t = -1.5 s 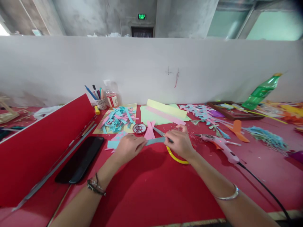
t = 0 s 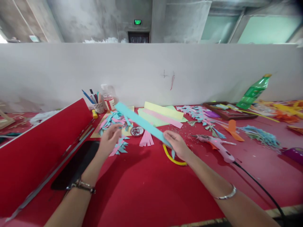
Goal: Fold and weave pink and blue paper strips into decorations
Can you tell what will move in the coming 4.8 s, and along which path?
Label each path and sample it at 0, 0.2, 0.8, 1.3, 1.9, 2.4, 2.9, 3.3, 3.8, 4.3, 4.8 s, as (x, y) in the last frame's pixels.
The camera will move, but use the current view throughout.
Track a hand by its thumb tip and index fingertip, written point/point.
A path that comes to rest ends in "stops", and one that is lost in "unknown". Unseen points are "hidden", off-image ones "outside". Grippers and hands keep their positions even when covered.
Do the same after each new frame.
light blue paper strip: (144, 124) (145, 152) (154, 181) (149, 186) (151, 187) (154, 184) (154, 181) (151, 181) (151, 178) (152, 175) (152, 169)
left hand: (119, 131)/(123, 129) (129, 134)/(137, 130) (156, 154)/(156, 163) (150, 143)/(155, 154) (150, 144)/(150, 153) (152, 144)/(153, 152) (150, 142)/(149, 152) (150, 142)/(149, 151) (152, 144)/(151, 156) stops
right hand: (164, 135)/(165, 141) (151, 157)/(153, 162) (159, 138)/(163, 144) (152, 147)/(152, 153) (151, 146)/(154, 156) (154, 141)/(157, 150) (153, 143)/(155, 152) (152, 144)/(155, 153) (152, 144)/(155, 153) (155, 141)/(158, 150) (156, 140)/(159, 149)

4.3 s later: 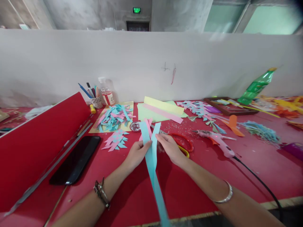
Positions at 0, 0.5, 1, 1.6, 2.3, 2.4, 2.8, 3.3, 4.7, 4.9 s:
light blue paper strip: (152, 170) (152, 164) (149, 158) (145, 157) (153, 155) (152, 156) (153, 151) (151, 154) stops
left hand: (153, 141)/(154, 150) (153, 140)/(152, 150) (147, 137)/(147, 147) (146, 136)/(140, 147) (152, 141)/(151, 150) (152, 141)/(150, 151) (148, 138)/(149, 146) (149, 139)/(147, 148) stops
right hand: (155, 136)/(158, 145) (156, 135)/(159, 145) (154, 139)/(158, 147) (155, 138)/(159, 148) (155, 136)/(159, 145) (154, 137)/(158, 146) (154, 137)/(158, 146) (151, 141)/(153, 149) stops

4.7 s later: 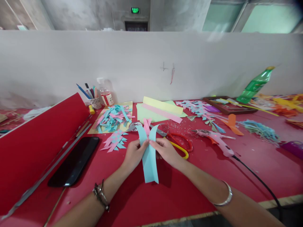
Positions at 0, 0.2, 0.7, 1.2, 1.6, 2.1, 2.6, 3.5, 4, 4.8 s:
light blue paper strip: (150, 154) (149, 155) (149, 152) (152, 147) (153, 146) (154, 145) (153, 147) (150, 150) (151, 147) (156, 137)
left hand: (150, 140)/(148, 150) (148, 139)/(146, 149) (150, 140)/(149, 150) (123, 132)/(119, 133) (119, 139)/(116, 134) (114, 125)/(110, 134) (136, 134)/(135, 135) (150, 139)/(145, 149) (150, 140)/(145, 151) (147, 138)/(144, 151)
right hand: (150, 141)/(154, 150) (149, 142)/(153, 151) (150, 141)/(153, 150) (153, 137)/(156, 145) (154, 137)/(155, 145) (154, 136)/(157, 144) (153, 138)/(156, 146) (151, 140)/(159, 149) (151, 139)/(156, 149) (153, 138)/(157, 152)

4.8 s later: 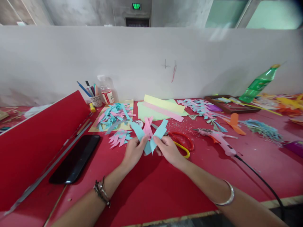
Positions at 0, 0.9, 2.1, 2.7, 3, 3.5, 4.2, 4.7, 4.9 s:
light blue paper strip: (157, 135) (160, 129) (156, 130) (155, 131) (151, 131) (153, 127) (142, 182) (146, 184) (143, 185)
light blue paper strip: (139, 133) (138, 128) (89, 75) (102, 119) (104, 117) stops
left hand: (148, 136)/(145, 149) (146, 135)/(144, 142) (84, 78)/(85, 79) (100, 113)/(100, 116) (114, 120)/(116, 113) (153, 138)/(158, 135) (143, 187)/(145, 186) (138, 188)/(139, 189) (130, 194)/(131, 192)
right hand: (154, 137)/(159, 150) (157, 133)/(161, 146) (153, 136)/(158, 148) (152, 138)/(158, 149) (150, 139)/(150, 140) (170, 137)/(164, 137) (156, 192)/(150, 184) (153, 185)/(152, 186) (152, 183)/(153, 185)

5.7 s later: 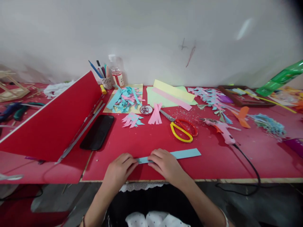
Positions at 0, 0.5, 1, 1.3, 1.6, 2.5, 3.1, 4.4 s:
left hand: (136, 163)/(136, 163) (133, 161)/(133, 162) (131, 160)/(129, 164) (129, 160)/(124, 164) (129, 160)/(124, 164) (150, 182)/(147, 161) (129, 180)/(130, 162) (160, 179)/(159, 157)
right hand: (149, 163)/(149, 161) (149, 158)/(151, 158) (149, 158)/(152, 157) (149, 158)/(152, 157) (149, 157)/(152, 157) (148, 157)/(151, 157) (155, 158)/(157, 156) (167, 154)/(168, 154)

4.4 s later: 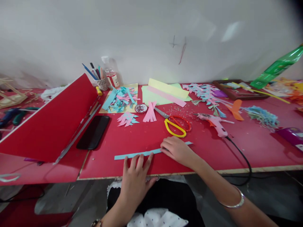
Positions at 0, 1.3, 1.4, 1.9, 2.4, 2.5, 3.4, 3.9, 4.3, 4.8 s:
light blue paper strip: (152, 152) (151, 152) (152, 151) (152, 152) (141, 153) stops
left hand: (155, 175)/(153, 154) (155, 176)/(151, 153) (155, 176)/(151, 153) (153, 176)/(150, 153) (155, 161)/(158, 154) (158, 157)/(159, 155) (152, 151)/(150, 152) (152, 151)/(150, 152) (153, 152)/(151, 151) (145, 152)/(143, 153)
right hand: (160, 150)/(162, 150) (165, 149)/(168, 149) (167, 149)/(170, 149) (177, 146)/(179, 146) (170, 155)/(169, 155) (170, 154)/(168, 154) (174, 150)/(176, 153) (179, 149)/(181, 151) (162, 157)/(158, 150) (161, 150)/(163, 152)

